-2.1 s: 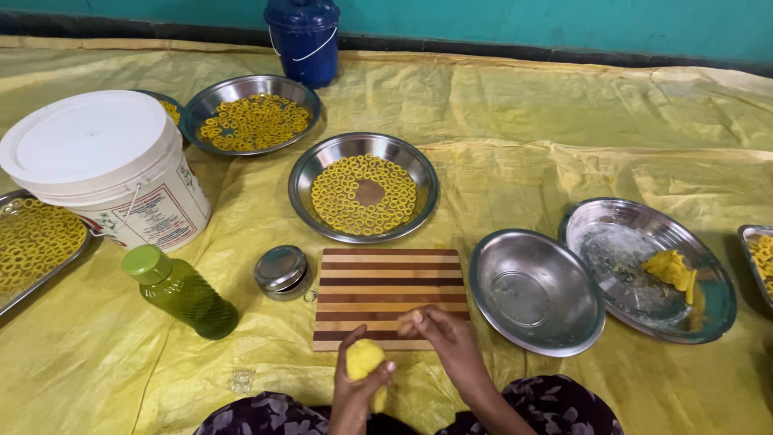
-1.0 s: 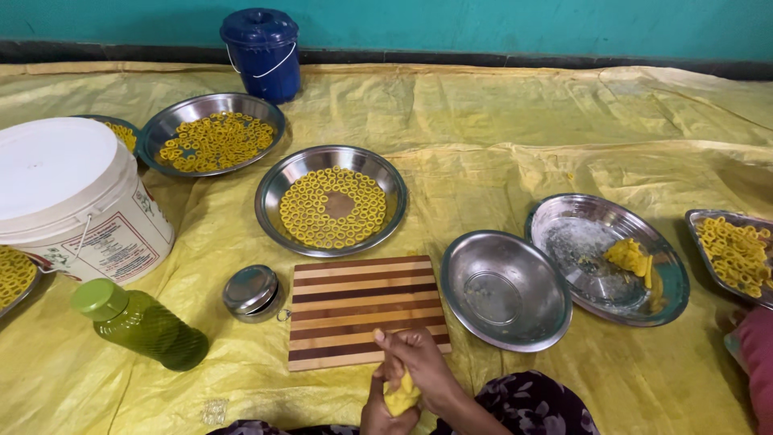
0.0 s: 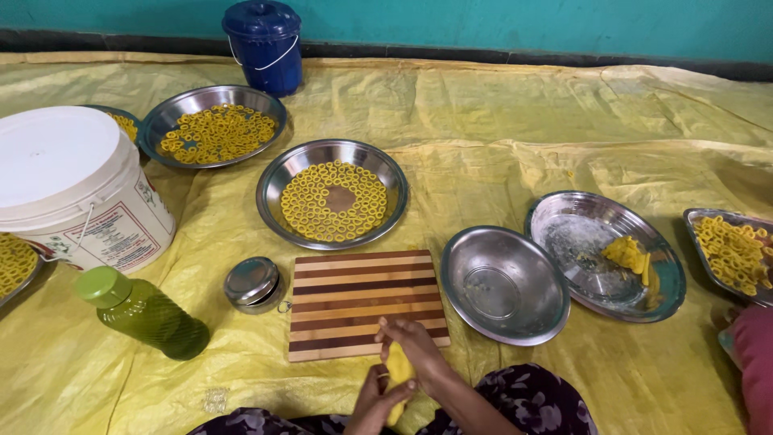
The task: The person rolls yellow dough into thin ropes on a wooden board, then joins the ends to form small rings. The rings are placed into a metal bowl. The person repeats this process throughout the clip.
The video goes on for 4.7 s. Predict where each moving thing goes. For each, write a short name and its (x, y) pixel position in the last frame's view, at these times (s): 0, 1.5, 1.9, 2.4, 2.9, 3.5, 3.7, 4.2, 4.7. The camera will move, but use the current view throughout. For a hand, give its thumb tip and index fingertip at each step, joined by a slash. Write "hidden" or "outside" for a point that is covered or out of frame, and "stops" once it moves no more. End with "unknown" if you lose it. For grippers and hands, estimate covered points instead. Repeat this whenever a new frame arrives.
yellow dough: (399, 372) (385, 382) (400, 386) (408, 395) (410, 401) (392, 391) (399, 390) (410, 400) (404, 393)
left hand: (412, 387)/(391, 372) (416, 400)/(388, 357) (417, 400)/(388, 368) (425, 411)/(402, 397) (425, 416)/(406, 371) (416, 411)/(406, 378) (414, 403)/(391, 369) (427, 415)/(405, 364) (413, 405)/(404, 365)
right hand: (378, 328)/(378, 343) (371, 358)/(367, 361) (375, 331)/(377, 354) (369, 350)/(373, 373) (374, 375)/(377, 391) (367, 370)/(362, 375) (366, 348)/(371, 367) (369, 353)/(374, 377) (381, 373)/(376, 385)

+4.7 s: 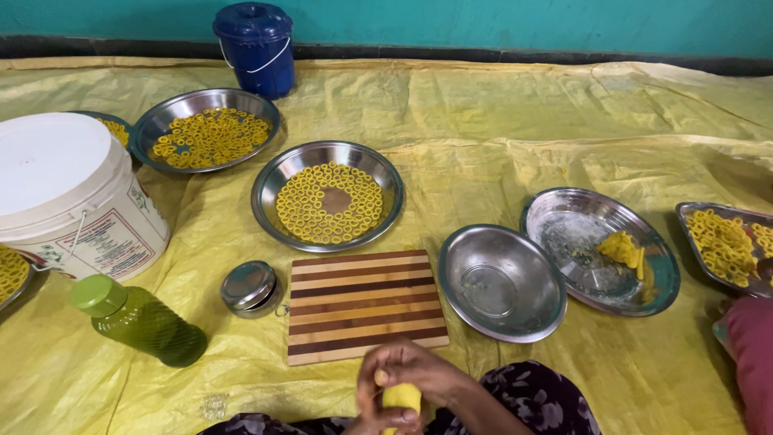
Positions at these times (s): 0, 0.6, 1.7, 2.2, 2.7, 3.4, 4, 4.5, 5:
yellow dough: (401, 399) (401, 386) (400, 379) (383, 382) (416, 393) (401, 401) (405, 383) (373, 409) hidden
yellow dough lump: hidden hidden hidden hidden hidden hidden hidden (503, 291) (509, 313)
left hand: (410, 410)/(401, 371) (422, 420)/(408, 371) (418, 413)/(414, 382) (408, 398)/(387, 363) (421, 394)/(408, 370) (414, 395)/(406, 374) (410, 390)/(415, 382) (377, 380)/(391, 365) (307, 381)/(341, 342)
right hand: (378, 380)/(372, 392) (392, 355)/(380, 360) (395, 337)/(381, 346) (373, 351)/(368, 353) (406, 349)/(389, 369) (369, 358)/(372, 378) (379, 343)/(387, 364) (500, 266)/(495, 263) (338, 378)/(330, 358)

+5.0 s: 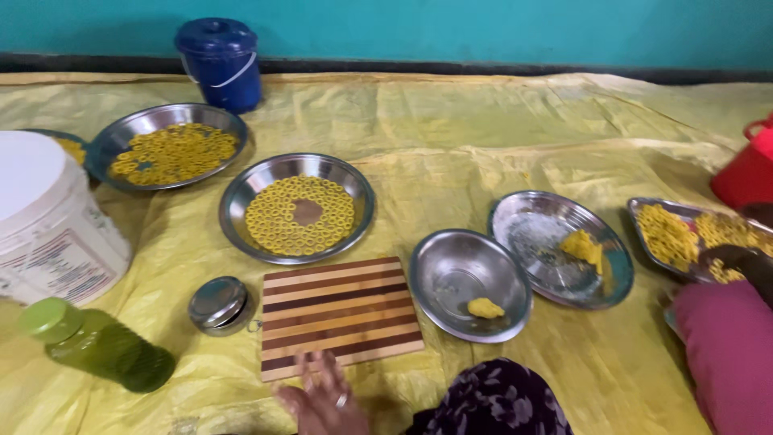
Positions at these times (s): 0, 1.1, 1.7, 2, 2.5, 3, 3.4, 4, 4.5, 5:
yellow dough: hidden (319, 432) (369, 379) (370, 405) (357, 396) (345, 387) (354, 390) (356, 354) (360, 370) (395, 332)
short thick yellow dough roll: hidden hidden hidden hidden hidden hidden hidden hidden (360, 336) (461, 268)
left hand: (285, 382)/(319, 342) (282, 387)/(313, 350) (316, 371)/(350, 346) (335, 375)/(340, 337) (283, 390)/(324, 342) (298, 379)/(324, 340) (291, 370)/(307, 346) (367, 367)/(373, 351) (372, 372)/(316, 342) (406, 337)/(397, 323)
right hand: (315, 376)/(307, 357) (287, 379)/(298, 350) (370, 348)/(366, 365) (331, 357)/(334, 312) (283, 384)/(285, 333) (317, 355)/(321, 305) (347, 334)/(335, 339) (374, 331)/(367, 320) (349, 356)/(346, 323) (469, 251)/(457, 250)

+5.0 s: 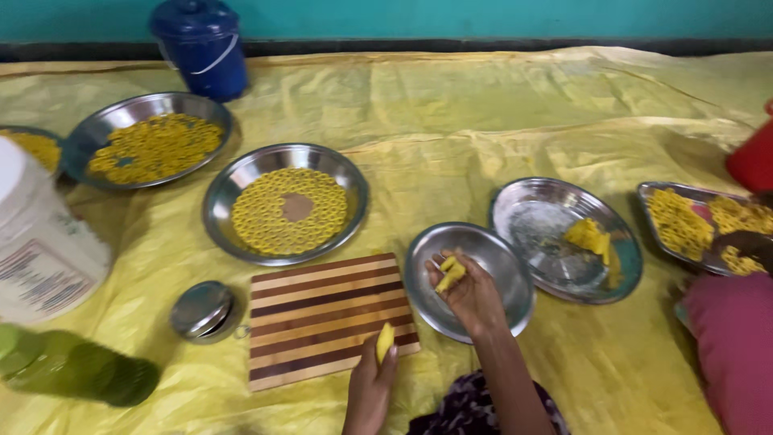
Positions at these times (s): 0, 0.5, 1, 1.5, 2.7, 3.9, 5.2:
yellow dough: (384, 342) (373, 366) (359, 395) hidden (311, 393) (292, 404) (333, 375)
short thick yellow dough roll: (451, 273) (439, 284) (433, 283) stops
left hand: (395, 347)/(386, 332) (407, 285)/(406, 274) (312, 359)/(351, 341) (285, 388)/(331, 353) (268, 384)/(316, 347) (267, 391)/(309, 339) (267, 377)/(318, 333)
right hand: (459, 256)/(446, 254) (443, 269)/(435, 275) (320, 334)/(331, 296) (293, 368)/(311, 329) (304, 347)/(314, 307) (286, 372)/(303, 327) (314, 310)/(323, 269)

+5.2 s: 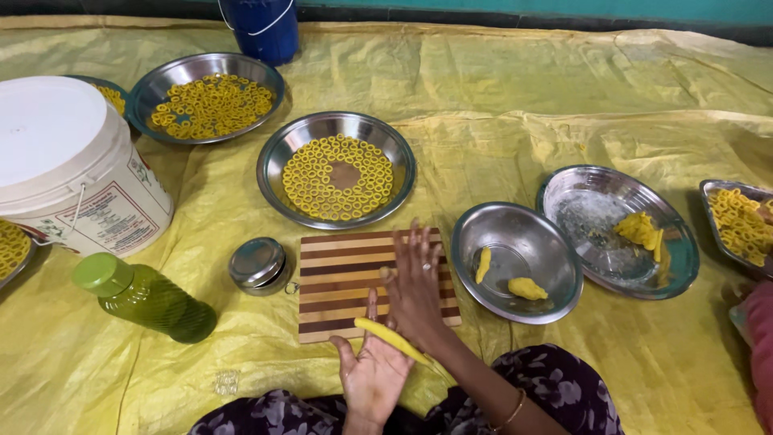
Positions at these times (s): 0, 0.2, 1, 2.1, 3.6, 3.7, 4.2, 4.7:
yellow dough: (394, 340) (381, 343) (331, 357) (381, 328) hidden hidden hidden (392, 370)
thin yellow dough rope: hidden hidden hidden (465, 261) (493, 262) stops
left hand: (329, 335)/(378, 300) (329, 346)/(361, 305) (283, 335)/(328, 293) (376, 309)/(381, 303) (347, 349)/(372, 313) (335, 352)/(367, 324) (342, 348)/(377, 325) (343, 340)/(395, 312)
right hand: (380, 276)/(392, 238) (338, 353)/(344, 305) (376, 348)/(369, 337) (450, 269)/(452, 258) (345, 338)/(345, 292) (347, 337)/(343, 290) (352, 327)/(351, 287) (378, 283)/(385, 242)

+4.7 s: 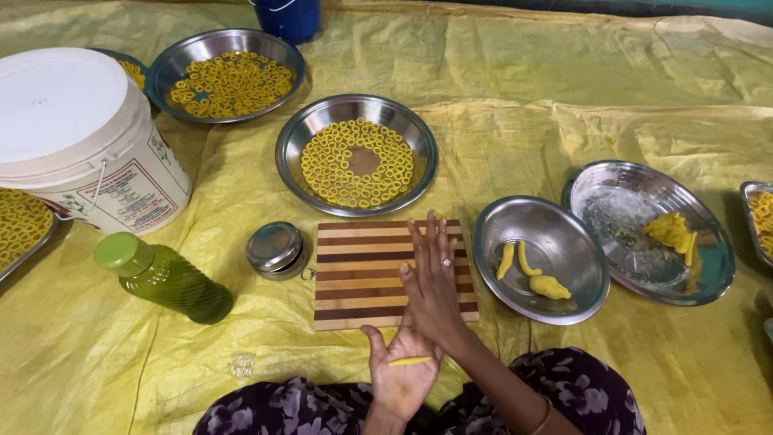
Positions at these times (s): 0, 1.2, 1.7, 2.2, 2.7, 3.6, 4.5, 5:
yellow dough: (411, 360) (373, 398) (408, 350) hidden hidden (380, 363) (401, 367) (404, 354)
left hand: (361, 327)/(416, 302) (349, 338)/(381, 301) (355, 328)/(407, 295) (358, 328)/(393, 298) (346, 330)/(379, 296) (335, 333)/(379, 291) (348, 326)/(394, 292) (352, 327)/(397, 292)
right hand: (402, 273)/(410, 232) (364, 341)/(378, 294) (392, 277)/(403, 233) (366, 305)/(374, 260) (353, 330)/(364, 279) (372, 304)/(391, 257) (391, 283)/(411, 237) (394, 277)/(401, 232)

